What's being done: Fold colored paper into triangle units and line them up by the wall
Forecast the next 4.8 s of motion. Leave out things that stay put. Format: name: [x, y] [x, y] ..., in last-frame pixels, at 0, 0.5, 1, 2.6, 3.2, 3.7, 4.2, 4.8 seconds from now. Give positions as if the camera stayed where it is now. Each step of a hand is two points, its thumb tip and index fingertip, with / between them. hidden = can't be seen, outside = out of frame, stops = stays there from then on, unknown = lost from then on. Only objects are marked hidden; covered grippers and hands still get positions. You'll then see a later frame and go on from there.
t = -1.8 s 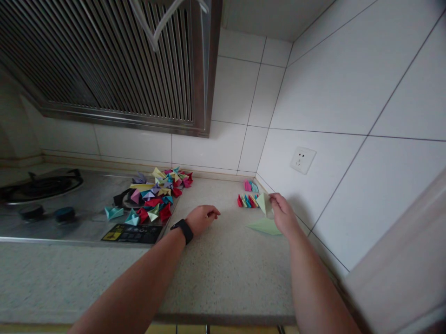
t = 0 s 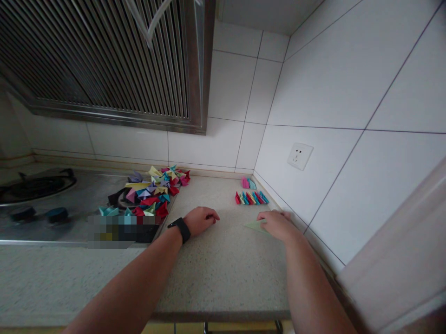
light green paper airplane: [256, 225] [255, 224] [254, 223] [276, 221] stops
yellow paper airplane: [138, 186] [138, 186] [138, 186] [142, 184] [155, 167] [231, 189] [233, 199] [228, 204]
left hand: [214, 220]/[219, 221] [213, 219]/[219, 221] [213, 218]/[219, 220] [139, 181]/[137, 184] [154, 167]/[152, 161] [225, 196]/[223, 192] [228, 208]/[226, 204] [230, 210]/[229, 208]
right hand: [262, 225]/[259, 224] [263, 222]/[259, 221] [264, 223]/[258, 219] [228, 224]/[226, 227] [229, 223]/[227, 226] [240, 203]/[238, 200] [238, 206]/[239, 202] [233, 212]/[234, 205]

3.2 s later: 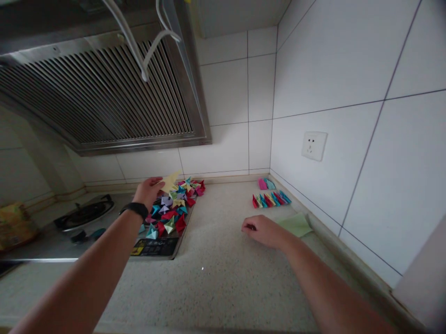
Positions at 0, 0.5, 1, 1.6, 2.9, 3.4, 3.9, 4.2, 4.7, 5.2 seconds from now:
yellow paper airplane: [169, 183] [243, 194] [247, 204] [242, 209] [245, 220] [246, 218] [248, 218] [247, 217] [247, 211] [248, 210]
left hand: [167, 183]/[165, 178] [235, 202]/[234, 198] [241, 214]/[240, 210] [243, 216]/[244, 213] [245, 221]/[247, 220] [246, 220]/[247, 218] [248, 222]/[247, 217] [247, 221]/[246, 215] [243, 218]/[242, 217] [240, 214]/[239, 215]
right hand: [246, 230]/[244, 233] [253, 208]/[251, 204] [251, 211]/[252, 206] [246, 218]/[248, 210] [252, 213]/[249, 218] [252, 212]/[249, 217] [257, 215]/[253, 209] [255, 211]/[251, 211] [250, 216]/[248, 211] [255, 216]/[254, 206]

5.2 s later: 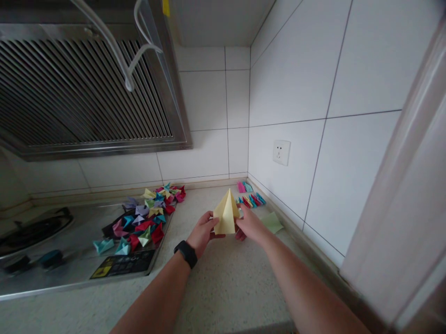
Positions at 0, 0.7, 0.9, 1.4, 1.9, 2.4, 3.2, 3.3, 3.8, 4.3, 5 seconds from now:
yellow paper airplane: [226, 213] [221, 208] [220, 210] [231, 206] [256, 223] [259, 222] [255, 229] [255, 229] [257, 228] [250, 229] [258, 226]
left hand: [219, 218]/[218, 219] [220, 218]/[222, 213] [224, 222]/[224, 212] [230, 234]/[229, 230] [228, 234]/[229, 235] [229, 238]/[230, 238] [229, 243]/[231, 240] [229, 243]/[231, 241] [229, 245]/[231, 241] [229, 246]/[231, 241] [229, 241]/[231, 238]
right hand: [233, 218]/[233, 209] [231, 213]/[229, 202] [232, 212]/[229, 204] [245, 204]/[241, 203] [266, 208]/[259, 210] [270, 209]/[264, 211] [267, 226]/[259, 225] [267, 226]/[260, 225] [271, 223]/[266, 222] [261, 222]/[255, 224] [269, 222]/[263, 223]

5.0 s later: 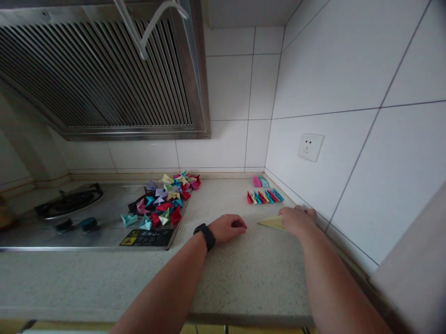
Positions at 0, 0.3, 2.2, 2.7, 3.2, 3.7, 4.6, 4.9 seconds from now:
yellow paper airplane: [274, 222] [271, 221] [286, 219] stops
lavender folded paper piece: [151, 186] [151, 186] [151, 186] [185, 190] [231, 194] [240, 202] [237, 207] [239, 208]
right hand: [288, 219]/[280, 219] [284, 214]/[277, 207] [238, 224]/[227, 209] [241, 221]/[230, 207] [241, 205]/[238, 201] [241, 210]/[244, 193] [238, 213]/[237, 208] [238, 214]/[238, 210]

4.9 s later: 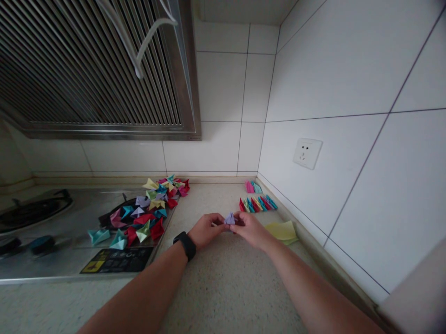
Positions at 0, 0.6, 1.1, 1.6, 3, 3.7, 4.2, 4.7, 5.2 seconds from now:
left hand: [229, 227]/[227, 227] [228, 224]/[226, 227] [228, 223]/[226, 227] [227, 222]/[227, 228] [227, 222]/[224, 226] [230, 224]/[227, 229] [232, 230]/[231, 232] [234, 233]/[232, 236] [235, 234]/[233, 236]
right hand: [230, 227]/[229, 222] [229, 224]/[228, 225] [230, 225]/[232, 230] [229, 225]/[232, 230] [227, 229]/[225, 232] [228, 230]/[229, 236] [232, 221]/[232, 226] [232, 219]/[234, 229] [233, 220]/[237, 230]

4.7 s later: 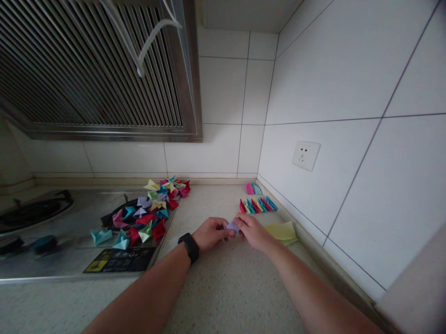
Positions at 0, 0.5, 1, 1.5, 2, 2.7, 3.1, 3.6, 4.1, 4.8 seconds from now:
right hand: [234, 219]/[235, 229] [235, 220]/[239, 230] [235, 219]/[237, 226] [235, 219]/[237, 230] [234, 220]/[235, 231] [233, 220]/[234, 233] [233, 221]/[237, 234] [233, 222]/[240, 234] [231, 225]/[236, 236] [231, 225]/[234, 239]

